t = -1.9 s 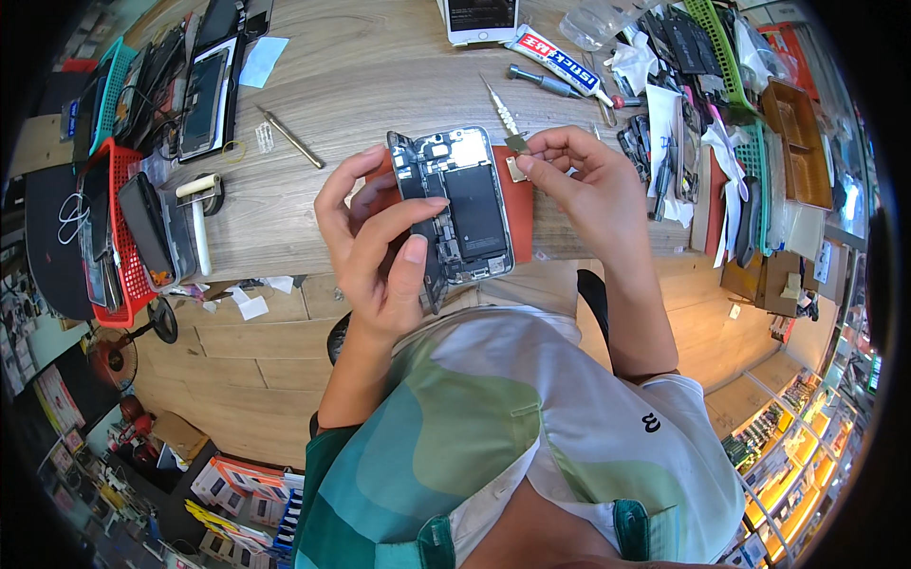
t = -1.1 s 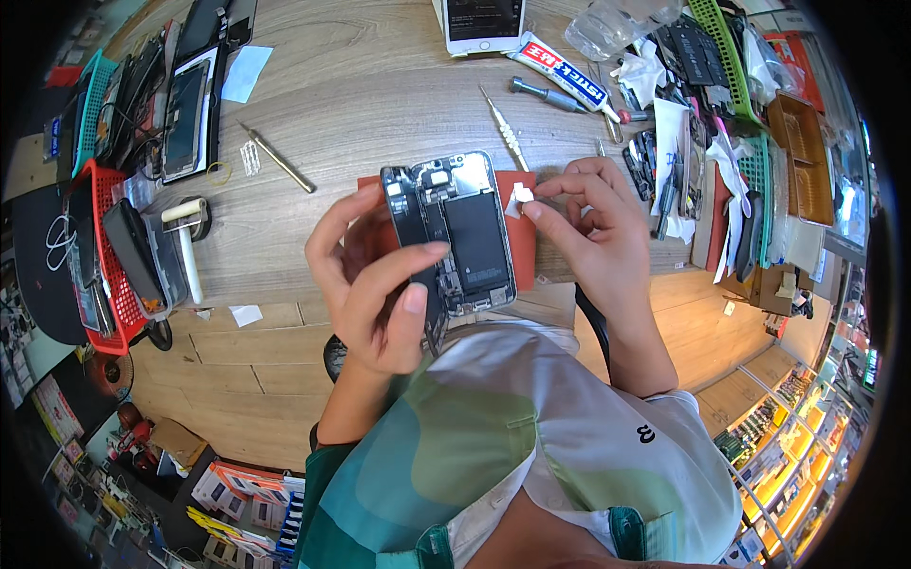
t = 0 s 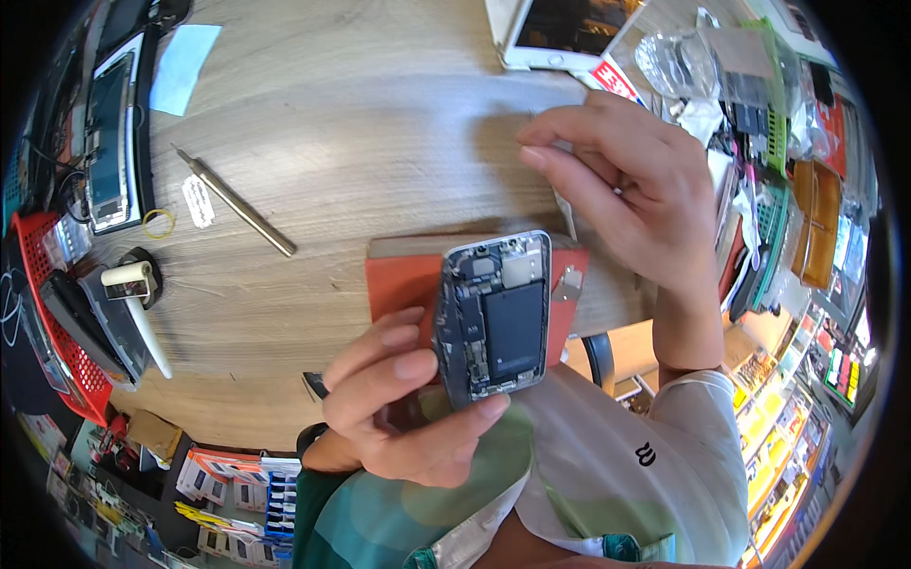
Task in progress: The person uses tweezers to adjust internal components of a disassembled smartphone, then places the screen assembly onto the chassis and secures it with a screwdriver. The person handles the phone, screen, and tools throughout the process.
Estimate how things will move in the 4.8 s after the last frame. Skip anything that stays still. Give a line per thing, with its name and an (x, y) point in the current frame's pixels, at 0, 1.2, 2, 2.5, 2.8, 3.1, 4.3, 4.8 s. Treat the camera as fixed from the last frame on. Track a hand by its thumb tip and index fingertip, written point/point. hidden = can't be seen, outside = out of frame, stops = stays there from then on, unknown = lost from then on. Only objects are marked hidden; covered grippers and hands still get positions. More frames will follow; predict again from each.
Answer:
opened smartphone with attached screen: (492, 319) (483, 326) (501, 346) (498, 355) (500, 359) (505, 371) (494, 369) (494, 368)
silver metal connector bracket: (565, 293) (555, 283) (561, 282) (557, 283) (554, 283) (562, 286) (474, 288) (481, 287)
left hand: (471, 407)/(509, 407) (442, 421)/(455, 355) (445, 417)/(454, 336) (442, 398)/(458, 334) (450, 400)/(459, 336) (461, 402)/(414, 327) (460, 383)/(425, 323) (461, 382)/(427, 323)
right hand: (539, 159)/(534, 132) (575, 281)/(568, 256) (569, 291)/(585, 273) (566, 284)/(580, 265) (565, 282)/(579, 271) (570, 288)/(581, 276) (494, 284)/(489, 260) (494, 285)/(488, 253)

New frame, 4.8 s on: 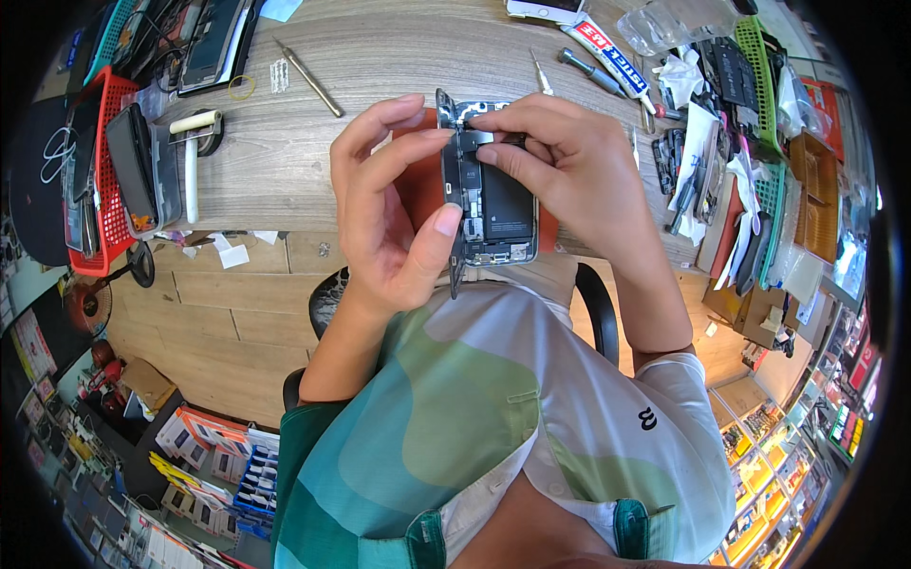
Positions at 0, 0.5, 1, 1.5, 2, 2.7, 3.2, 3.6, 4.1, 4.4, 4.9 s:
right hand: (492, 152)/(489, 128) (493, 149)/(489, 128) (489, 148)/(486, 126) (496, 153)/(485, 132) (496, 148)/(486, 129) (502, 150)/(489, 135) (504, 152)/(492, 137) (507, 156)/(494, 139) (519, 150)/(501, 134) (516, 153)/(497, 136) (518, 158)/(498, 139)

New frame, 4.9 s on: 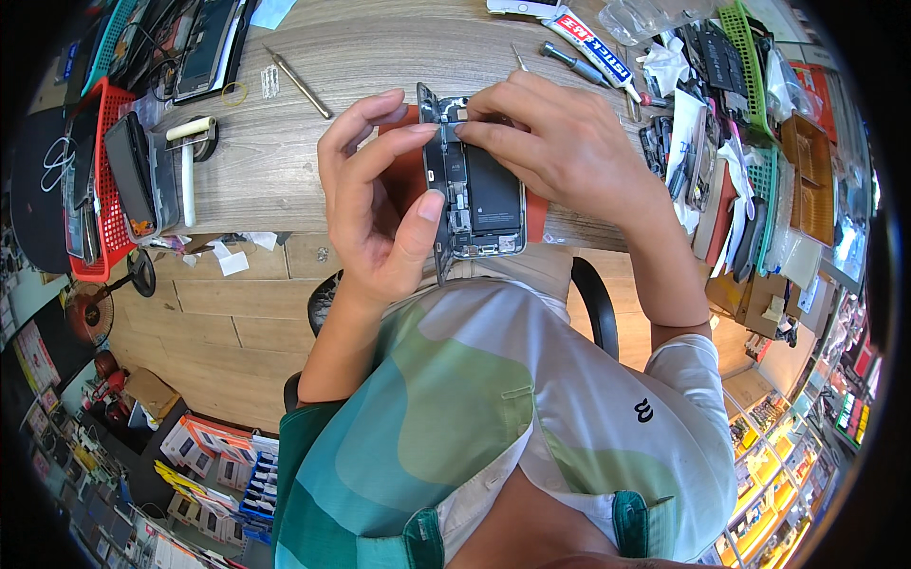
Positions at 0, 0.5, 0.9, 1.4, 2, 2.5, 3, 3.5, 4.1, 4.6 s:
left hand: (440, 194)/(419, 126) (440, 194)/(419, 127) (440, 194)/(426, 129) stops

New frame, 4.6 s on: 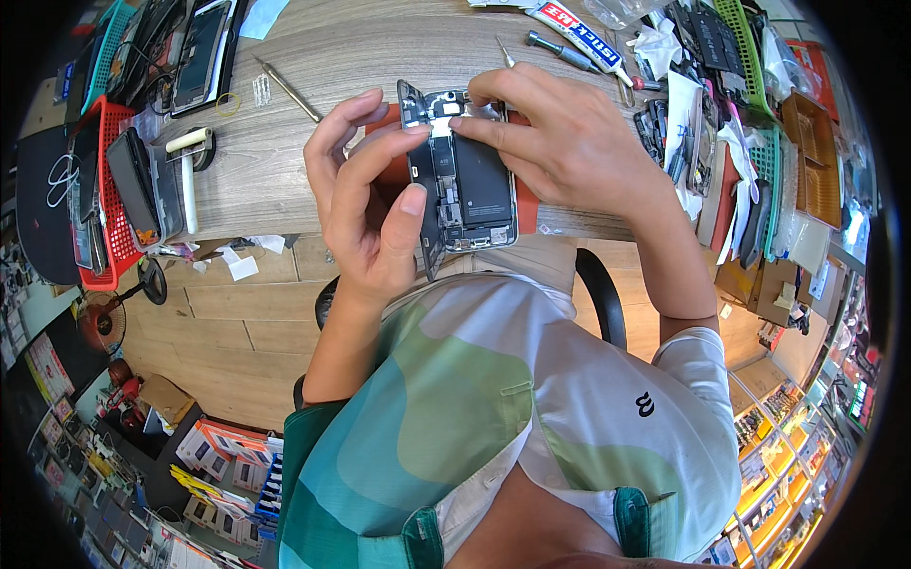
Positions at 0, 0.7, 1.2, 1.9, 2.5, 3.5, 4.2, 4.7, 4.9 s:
right hand: (506, 147)/(465, 124) (523, 143)/(492, 117) (533, 174)/(518, 145) (502, 217)/(503, 169) (489, 184)/(480, 124) (501, 189)/(486, 127) (482, 183)/(474, 134) (668, 158)/(678, 153) (602, 109)/(613, 92)

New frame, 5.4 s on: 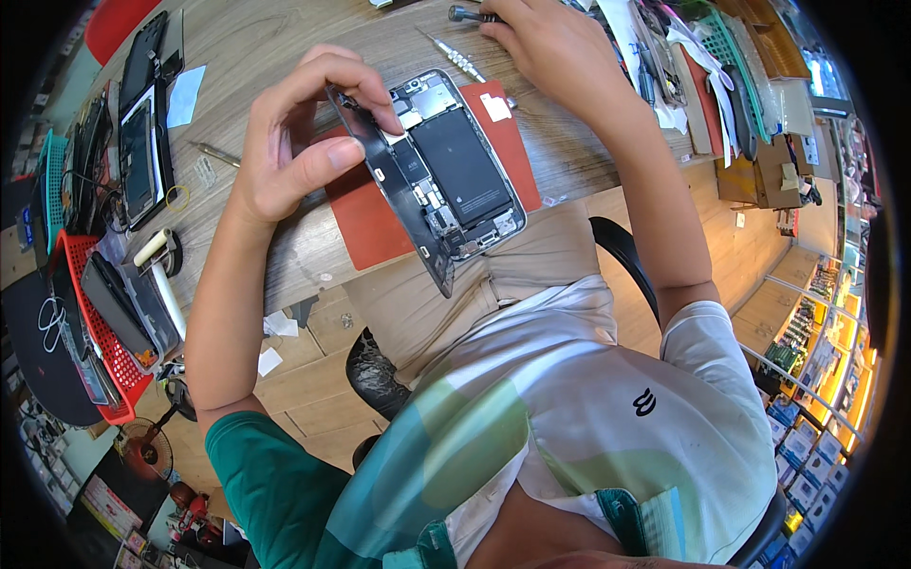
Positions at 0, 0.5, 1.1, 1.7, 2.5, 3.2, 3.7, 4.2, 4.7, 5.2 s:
opened smartphone with attached screen: (431, 172) (432, 170) (435, 171) (417, 190) (416, 189) (413, 189) (415, 186) (417, 189) (430, 187) (429, 179)
gray precision screwdriver: (481, 16) (543, 107) (622, 97) (604, 212) (594, 218) (593, 216) (597, 217) (596, 217) (583, 143) (557, 132)
left hand: (354, 154)/(380, 100) (350, 158)/(376, 101) (352, 157)/(379, 100) (311, 160)/(355, 88) (298, 155)/(352, 84) (297, 156)/(349, 84) (303, 154)/(351, 82) (311, 157)/(353, 86) (367, 185)/(377, 92) (346, 168)/(374, 96)
right hand: (496, 33)/(502, 18) (531, 102)/(528, 66) (631, 100)/(651, 50) (596, 213)/(639, 150) (582, 221)/(632, 164) (581, 219)/(631, 160) (585, 220)/(637, 162) (585, 220)/(635, 165) (527, 225)/(522, 204) (517, 223)/(521, 205)

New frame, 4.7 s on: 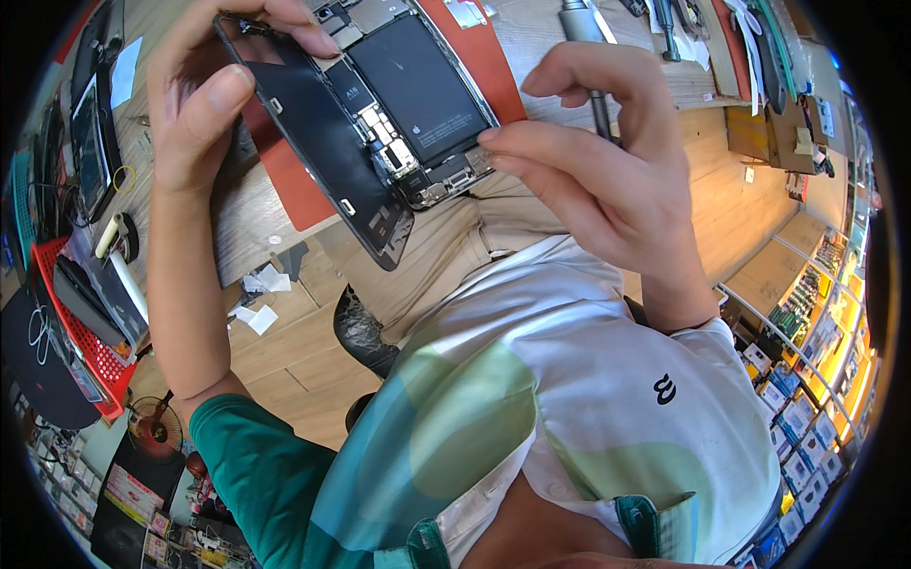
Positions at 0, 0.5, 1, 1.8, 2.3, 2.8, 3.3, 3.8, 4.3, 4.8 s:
opened smartphone with attached screen: (369, 118) (368, 108) (371, 107) (376, 102) (376, 101) (374, 102) stops
gray precision screwdriver: (588, 50) (551, 36) (552, 39) outside (587, 85) (565, 90) (559, 47) outside stops
left hand: (256, 129)/(300, 13) (240, 112)/(298, 19) (267, 109)/(303, 23) (262, 98)/(313, 19) stops
right hand: (514, 162)/(505, 134) (501, 159)/(504, 135) (503, 158)/(510, 134) (480, 92)/(461, 67) (604, 83)/(631, 33) (576, 88)/(596, 41) (544, 54)/outside outside outside outside

